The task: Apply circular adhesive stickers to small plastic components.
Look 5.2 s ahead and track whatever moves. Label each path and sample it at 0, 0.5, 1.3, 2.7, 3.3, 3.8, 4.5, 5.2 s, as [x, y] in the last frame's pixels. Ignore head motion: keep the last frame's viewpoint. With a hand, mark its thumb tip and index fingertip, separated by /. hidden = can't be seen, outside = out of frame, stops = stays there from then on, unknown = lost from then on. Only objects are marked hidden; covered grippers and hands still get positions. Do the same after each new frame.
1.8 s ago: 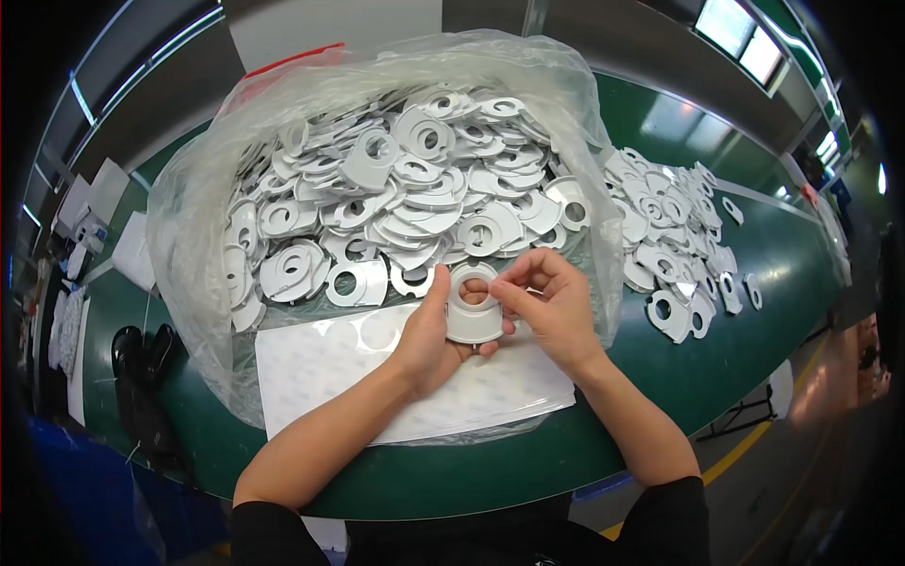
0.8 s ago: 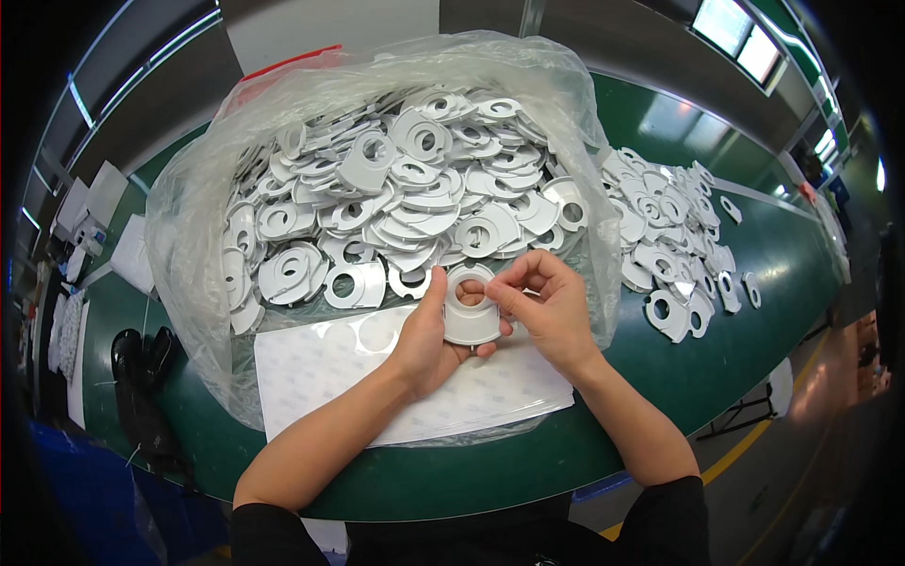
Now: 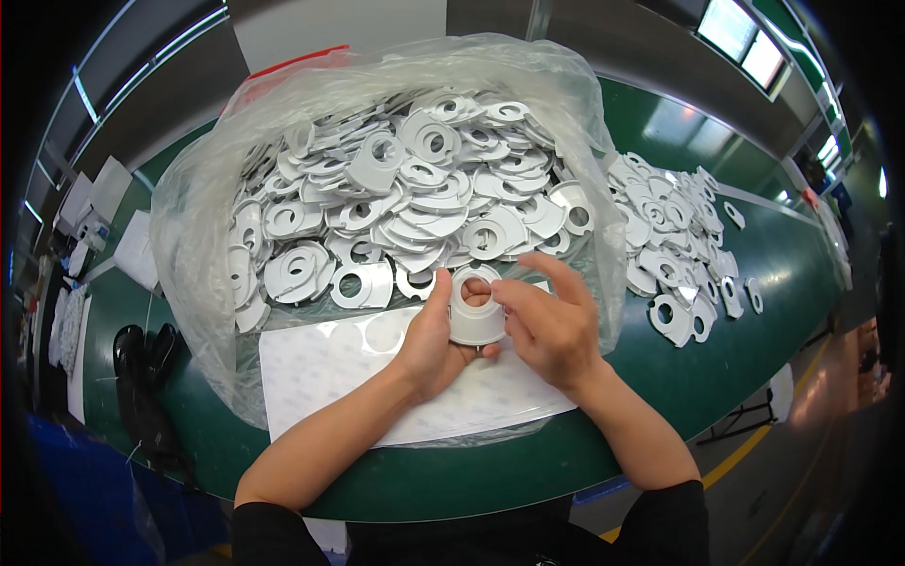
white plastic plate with round hole: [477, 307] [473, 306] [490, 326] [650, 184] hidden hidden hidden hidden
white plastic plate with round hole: [378, 161] [378, 161] [378, 161] [378, 161] [374, 152] [355, 165] [440, 291] [459, 307]
clear ring sticker: hidden hidden hidden hidden hidden hidden [462, 366] [461, 290]
left hand: [438, 268]/[487, 292] [431, 267]/[491, 281] [451, 275]/[521, 312] [481, 264]/[477, 237] [384, 172]/[384, 124] [370, 177]/[372, 173] [396, 262]/[450, 266] [416, 265]/[488, 294]
right hand: [520, 305]/[500, 291] [510, 299]/[511, 265] [502, 292]/[522, 311] [675, 214]/[659, 217] [472, 367]/[472, 343] [482, 344]/[490, 313] [490, 374]/[474, 369] [487, 291]/[499, 280]

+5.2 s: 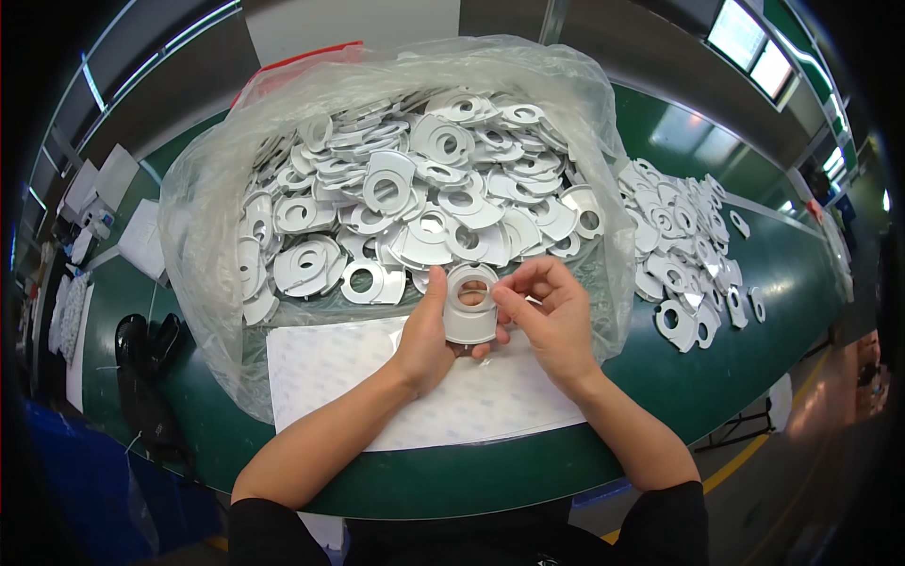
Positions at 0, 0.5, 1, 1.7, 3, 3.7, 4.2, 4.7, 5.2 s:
white plastic plate with round hole: [471, 306] [471, 307] [470, 306] [470, 306] [486, 321] [483, 325] [691, 208] hidden hidden
white plastic plate with round hole: [387, 184] [387, 184] [387, 184] [387, 184] [387, 184] [387, 184] [387, 184] [382, 169] [449, 283]
left hand: [430, 263]/[500, 294] [429, 264]/[498, 292] [426, 263]/[496, 294] [475, 286]/[485, 294] [438, 274]/[493, 271] [438, 262]/[497, 278] [474, 276]/[470, 250] [369, 176]/[353, 174] [396, 223]/[456, 250]
right hand: [500, 291]/[512, 281] [498, 292]/[510, 283] [496, 294]/[506, 286] [506, 307]/[505, 287] [482, 311]/[524, 302] [505, 291]/[522, 304] [695, 229]/[675, 232] [485, 375]/[483, 346] [481, 396]/[474, 373]

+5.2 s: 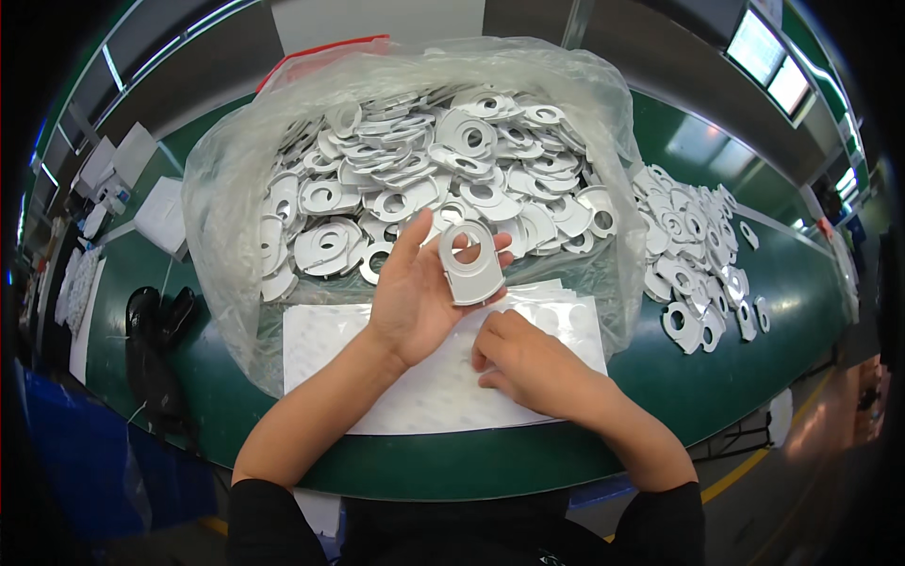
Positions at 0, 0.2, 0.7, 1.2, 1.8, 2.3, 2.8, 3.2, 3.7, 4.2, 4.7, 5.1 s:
white plastic plate with round hole: [471, 265] [475, 282] [489, 291] [490, 294] [490, 295] [489, 294] [485, 295] [495, 301] [500, 314] [498, 313] [506, 309] [506, 309]
clear ring sticker: [471, 362] [470, 353] [507, 278] [493, 281] [491, 280] [487, 280] [483, 281] [494, 286] [505, 298] stops
left hand: [422, 207]/[478, 237] [428, 241]/[482, 257] [451, 253]/[507, 274] [455, 256]/[517, 283] [454, 255]/[514, 284] [491, 283]/[502, 287] [488, 287]/[502, 276] [500, 294]/[511, 279] [459, 256]/[511, 270] [454, 247]/[514, 272] [466, 258]/[511, 264] [467, 263]/[509, 265]
right hand: [490, 383]/[486, 359] [490, 386]/[482, 368] [538, 288]/[551, 272] [515, 281]/[525, 271] [513, 281]/[522, 273] [512, 286]/[519, 275] [531, 278]/[527, 253] [520, 280]/[514, 281] [502, 289]/[536, 304] [522, 303]/[537, 302] [514, 281]/[502, 292] [514, 284]/[502, 294]

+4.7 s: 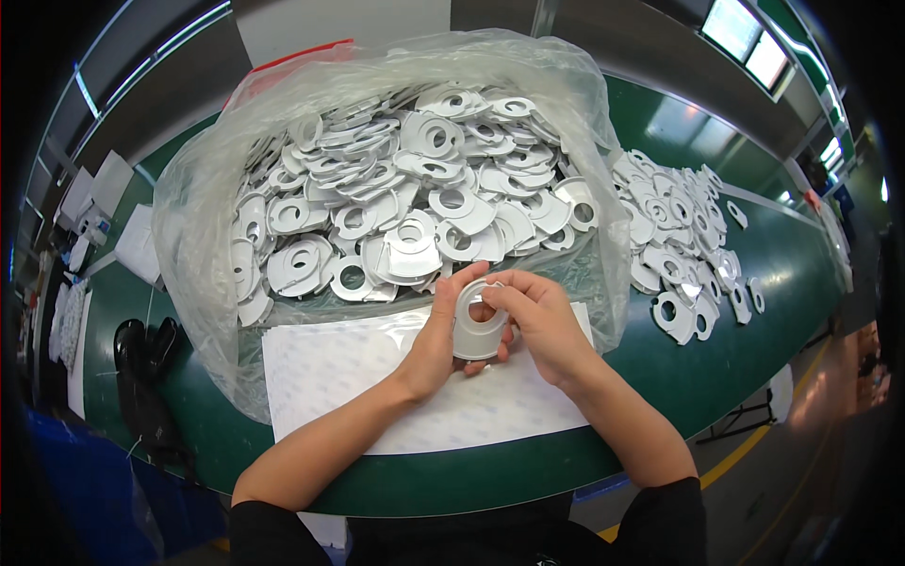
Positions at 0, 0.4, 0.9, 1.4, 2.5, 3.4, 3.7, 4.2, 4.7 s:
left hand: [434, 269]/[486, 268] [436, 275]/[484, 270] [431, 275]/[477, 263] [433, 278]/[481, 267] [428, 267]/[482, 270] [444, 262]/[499, 283] [446, 263]/[497, 284] [438, 255]/[495, 280] [416, 248]/[483, 272]
right hand: [489, 288]/[478, 299] [490, 291]/[478, 302] [476, 287]/[469, 302] [470, 291]/[470, 304] [468, 317]/[469, 293] [478, 305]/[475, 312] [474, 317]/[471, 308] [498, 325]/[474, 308] [503, 298]/[485, 280]

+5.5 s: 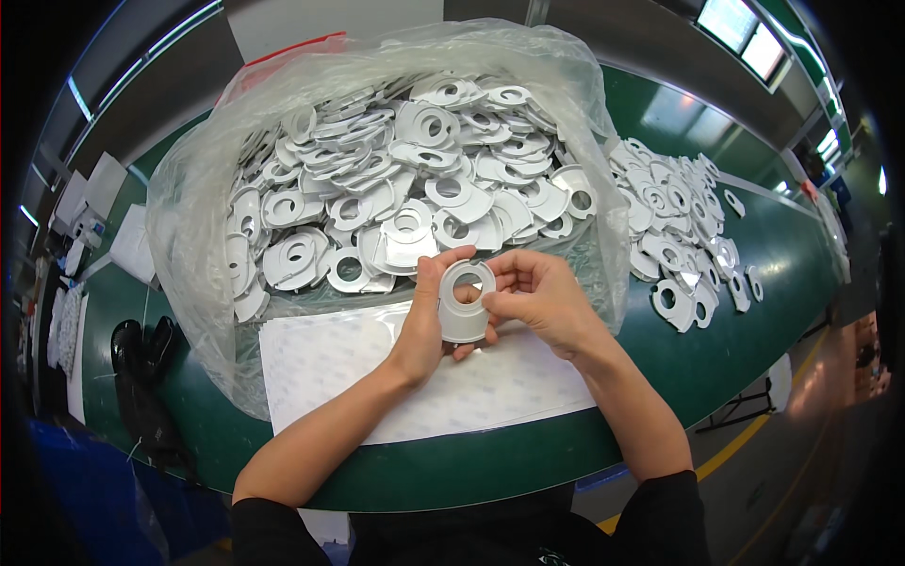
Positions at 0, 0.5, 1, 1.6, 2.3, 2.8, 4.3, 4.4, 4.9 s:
white plastic plate with round hole: [465, 303] [466, 305] [466, 305] [457, 299] [460, 300] [653, 167] hidden hidden hidden
white plastic plate with round hole: [409, 236] [409, 236] [409, 236] [409, 236] [409, 236] hidden [458, 294] [458, 297] [464, 298]
clear ring sticker: hidden hidden hidden hidden hidden hidden [499, 467] [544, 384] [466, 279]
left hand: [417, 250]/[473, 256] [417, 260]/[472, 257] [420, 264]/[467, 253] [400, 257]/[462, 252] [410, 260]/[466, 251] [449, 262]/[437, 219] [416, 257]/[467, 276] [413, 257]/[472, 276] [420, 256]/[491, 280]
right hand: [487, 301]/[479, 280] [473, 313]/[476, 282] [464, 312]/[470, 282] [485, 269]/[473, 275] [485, 290]/[475, 271] [671, 197]/[665, 195] [533, 449]/[540, 433] [545, 362]/[557, 359] [492, 283]/[495, 288]

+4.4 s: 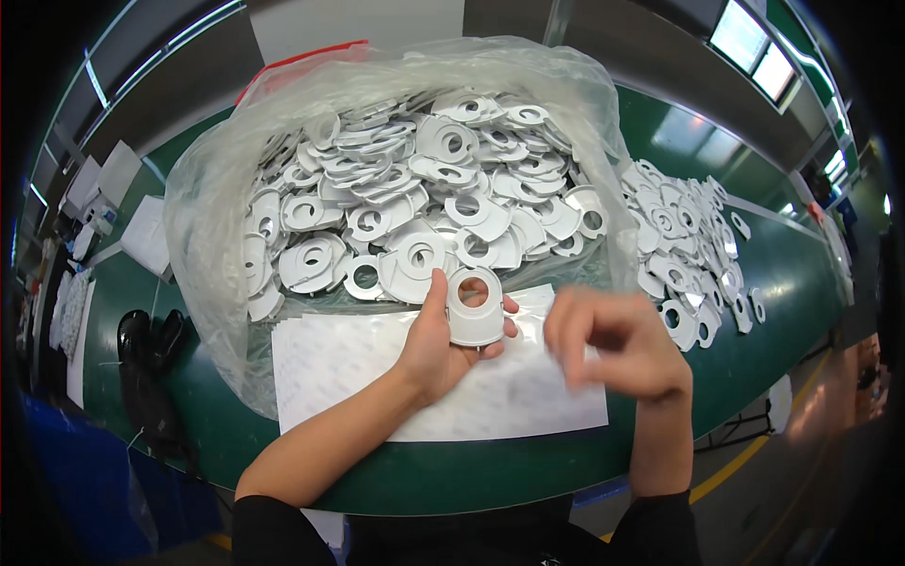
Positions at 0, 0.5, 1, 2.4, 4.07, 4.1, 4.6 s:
white plastic plate with round hole: [475, 308] [481, 310] hidden [480, 313] [558, 247] [603, 214] hidden
white plastic plate with round hole: [416, 267] [416, 267] [416, 267] [416, 267] [416, 267] [416, 267] [434, 262]
clear ring sticker: [557, 395] [484, 292] [483, 294] [479, 296] hidden hidden hidden
right hand: [560, 374]/[570, 372] [510, 297]/[512, 302] [506, 300]/[509, 305] [512, 293]/[506, 281] [590, 252]/[585, 261] [635, 234]/[624, 239] [492, 364]/[488, 338]

